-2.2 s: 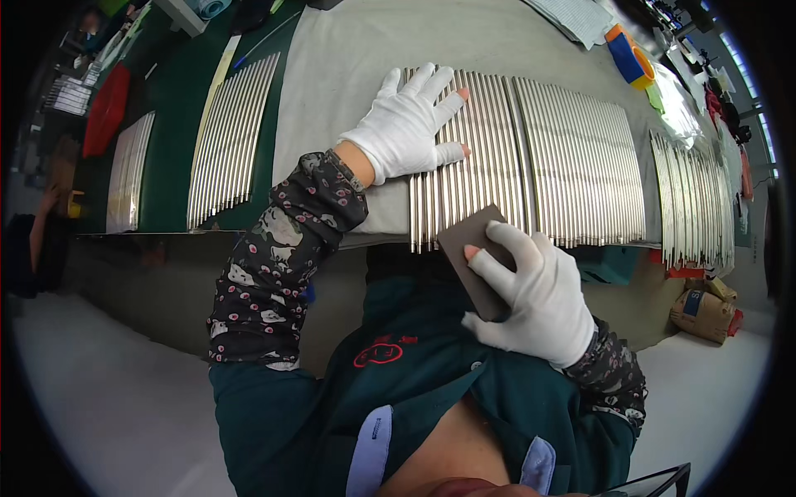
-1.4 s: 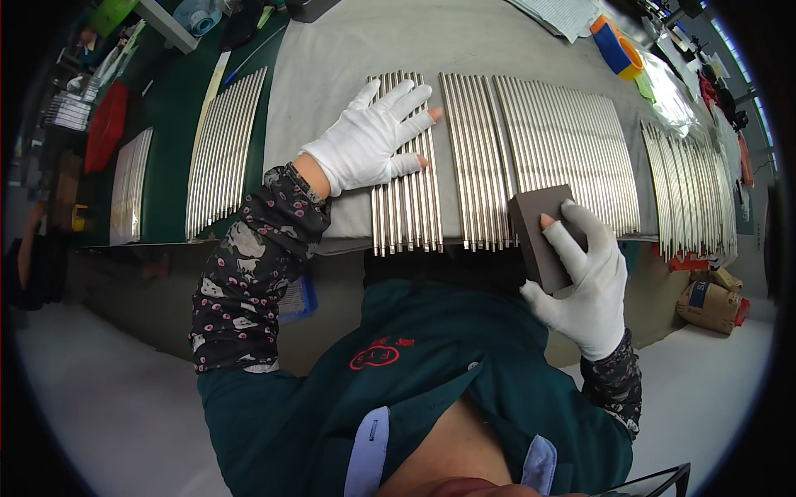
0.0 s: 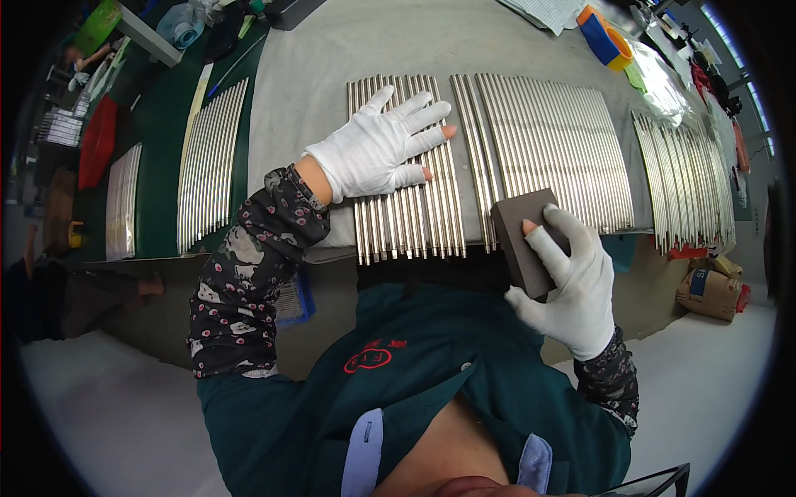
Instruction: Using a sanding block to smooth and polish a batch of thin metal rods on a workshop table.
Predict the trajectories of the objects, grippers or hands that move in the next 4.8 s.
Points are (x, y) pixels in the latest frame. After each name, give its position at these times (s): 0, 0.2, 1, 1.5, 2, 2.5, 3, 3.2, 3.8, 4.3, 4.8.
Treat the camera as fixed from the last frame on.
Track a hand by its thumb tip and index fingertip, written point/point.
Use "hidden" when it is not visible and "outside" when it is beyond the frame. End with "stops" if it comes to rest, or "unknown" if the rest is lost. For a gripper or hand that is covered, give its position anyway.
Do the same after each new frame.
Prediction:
dark sanding block: (529, 240) (509, 251) (493, 256) (488, 247) (487, 221) (491, 252) (485, 223) (501, 255) (484, 258) (478, 257) (573, 247)
right hand: (518, 293)/(531, 228) (491, 305)/(504, 240) (473, 313)/(488, 246) (466, 299)/(482, 232) (465, 272)/(481, 207) (477, 310)/(487, 245) (467, 277)/(481, 211) (482, 315)/(494, 249) (471, 315)/(477, 249) (470, 316)/(473, 250) (551, 301)/(579, 236)

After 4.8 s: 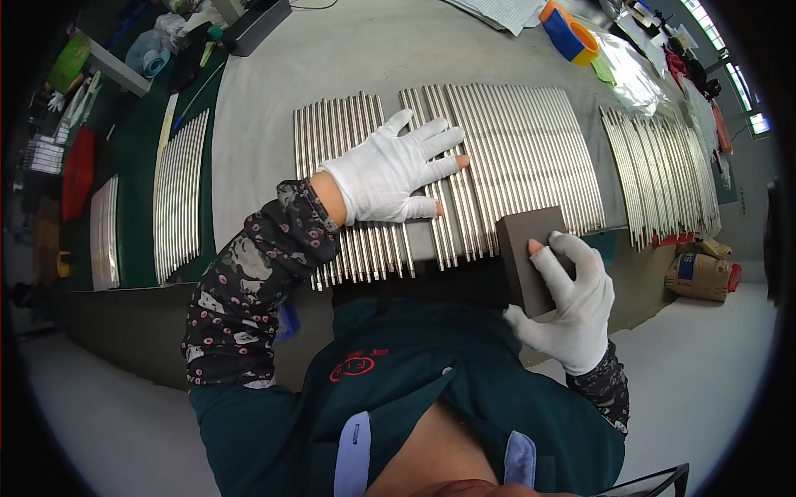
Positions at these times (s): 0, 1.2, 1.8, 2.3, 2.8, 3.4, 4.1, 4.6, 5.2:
dark sanding block: (532, 258) (506, 271) (464, 237) (474, 280) (549, 263) (593, 251) (613, 228) (645, 236) (650, 233)
batch of thin metal rods: (367, 189) (369, 189) (367, 190) (372, 189) (371, 186) (406, 184) (401, 179) (453, 174) (434, 161)
left hand: (439, 213)/(461, 155) (414, 198)/(434, 139) (413, 193)/(434, 139) (418, 194)/(436, 139) (417, 192)/(434, 137) (475, 204)/(498, 156) (456, 178)/(477, 111) (529, 203)/(547, 161) (570, 212)/(588, 177)
right hand: (515, 312)/(536, 248) (492, 325)/(507, 262) (444, 288)/(458, 230) (459, 324)/(467, 270) (529, 314)/(553, 254) (564, 290)/(597, 239) (580, 264)/(613, 216) (611, 266)/(650, 227) (619, 264)/(655, 224)

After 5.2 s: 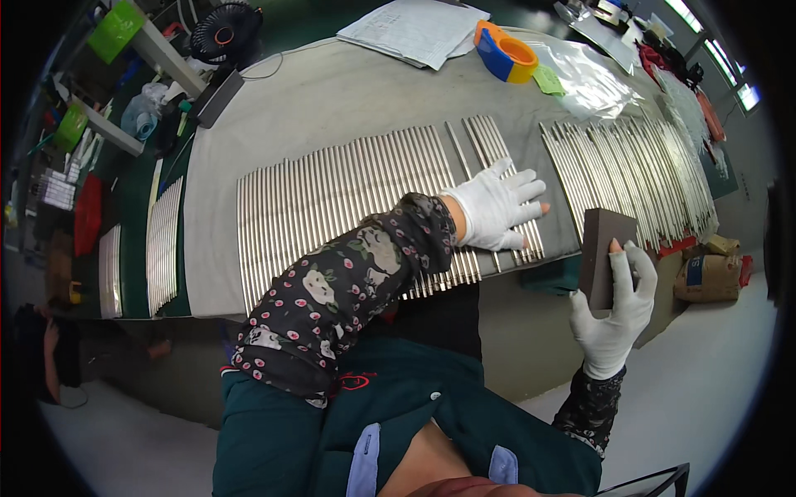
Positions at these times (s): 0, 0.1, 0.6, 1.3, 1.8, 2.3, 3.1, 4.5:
dark sanding block: (607, 257) (607, 253) (548, 130) (553, 133) stops
batch of thin metal rods: (379, 209) (375, 214) (370, 221) (370, 224) (341, 228) (356, 227) (372, 223) hidden
left hand: (525, 244)/(545, 203) (510, 259)/(531, 214) (347, 304)/(352, 238) unknown
right hand: (579, 295)/(614, 245) (581, 290)/(613, 242) (538, 157)/(550, 118) (424, 273)/(409, 210) (398, 229)/(393, 161) (424, 217)/(425, 160) (450, 197)/(450, 149) unknown

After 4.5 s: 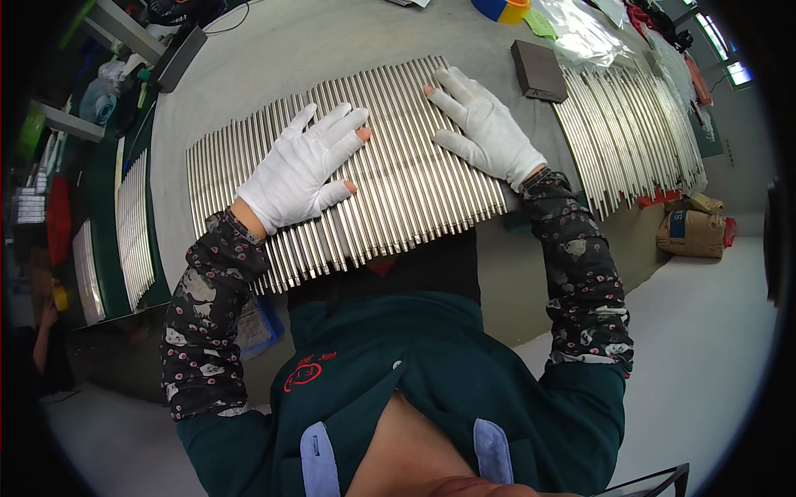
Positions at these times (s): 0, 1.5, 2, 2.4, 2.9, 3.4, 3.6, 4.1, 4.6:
dark sanding block: (539, 70) (539, 70) (539, 70) (539, 70) (539, 70) (539, 70) (539, 70) (527, 67) (559, 193)

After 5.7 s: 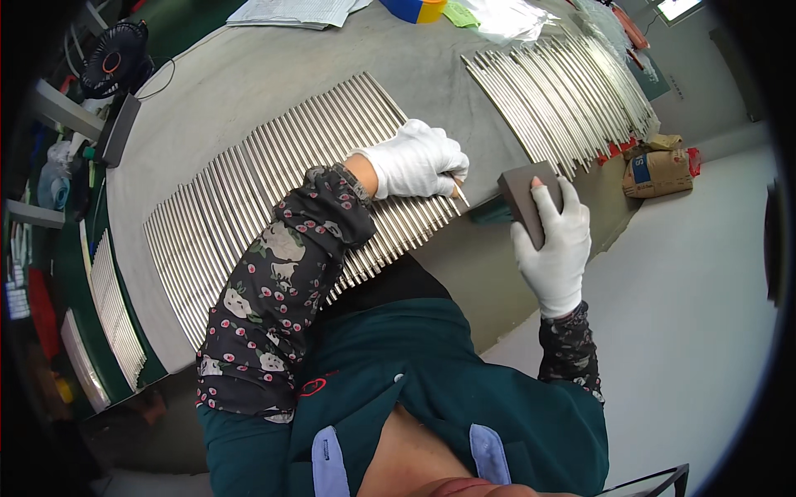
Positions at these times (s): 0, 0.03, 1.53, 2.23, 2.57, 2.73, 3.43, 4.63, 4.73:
dark sanding block: (532, 203) (516, 209) hidden (532, 203) (549, 205) (532, 209) (467, 249) (515, 231) (466, 252)
thin metal rod: (419, 137) (419, 137) (424, 139) (442, 128) stops
left hand: (451, 194)/(446, 184) (451, 194)/(446, 184) (438, 200)/(439, 183) (455, 198)/(451, 189) (457, 199)/(456, 190) (452, 189)/(459, 177) (449, 194)/(445, 185) (441, 209)/(446, 197) (447, 211)/(449, 196)

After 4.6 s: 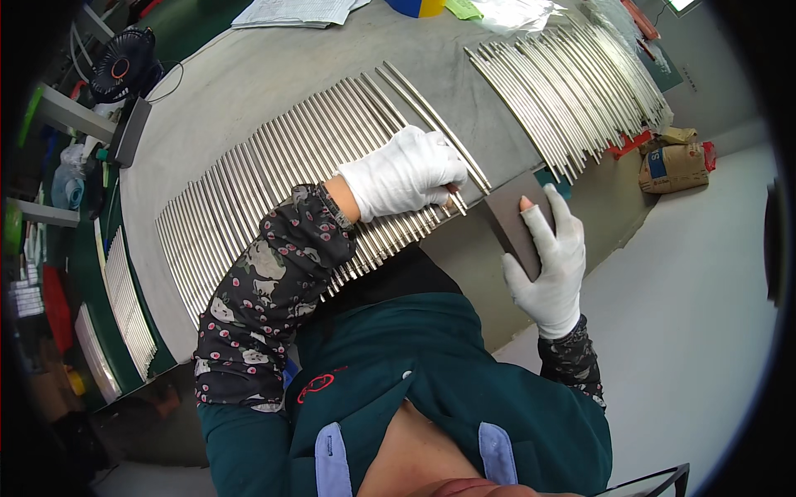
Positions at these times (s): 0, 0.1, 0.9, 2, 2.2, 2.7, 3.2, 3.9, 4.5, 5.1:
dark sanding block: (519, 224) (468, 245) (550, 200) (532, 205) (527, 214) (518, 218) (534, 199) (526, 207) (522, 220) (523, 208)
thin metal rod: (419, 140) (417, 140) (431, 127) stops
thin metal rod: hidden hidden hidden hidden (399, 148) (400, 146) (403, 144) (406, 145) (414, 141) (414, 141)
left hand: (445, 202)/(449, 190) (450, 204)/(451, 189) (452, 194)/(456, 177) (451, 196)/(455, 178) (433, 213)/(432, 192) (443, 207)/(435, 186) (450, 204)/(439, 193) (446, 206)/(446, 191) (433, 211)/(430, 198) (439, 208)/(433, 195)
right hand: (511, 258)/(524, 204) (474, 282)/(474, 231) (542, 224)/(561, 178) (524, 232)/(539, 183) (518, 243)/(532, 194) (511, 249)/(525, 195) (525, 226)/(536, 176) (519, 236)/(530, 186) (516, 252)/(530, 199) (516, 233)/(524, 186)

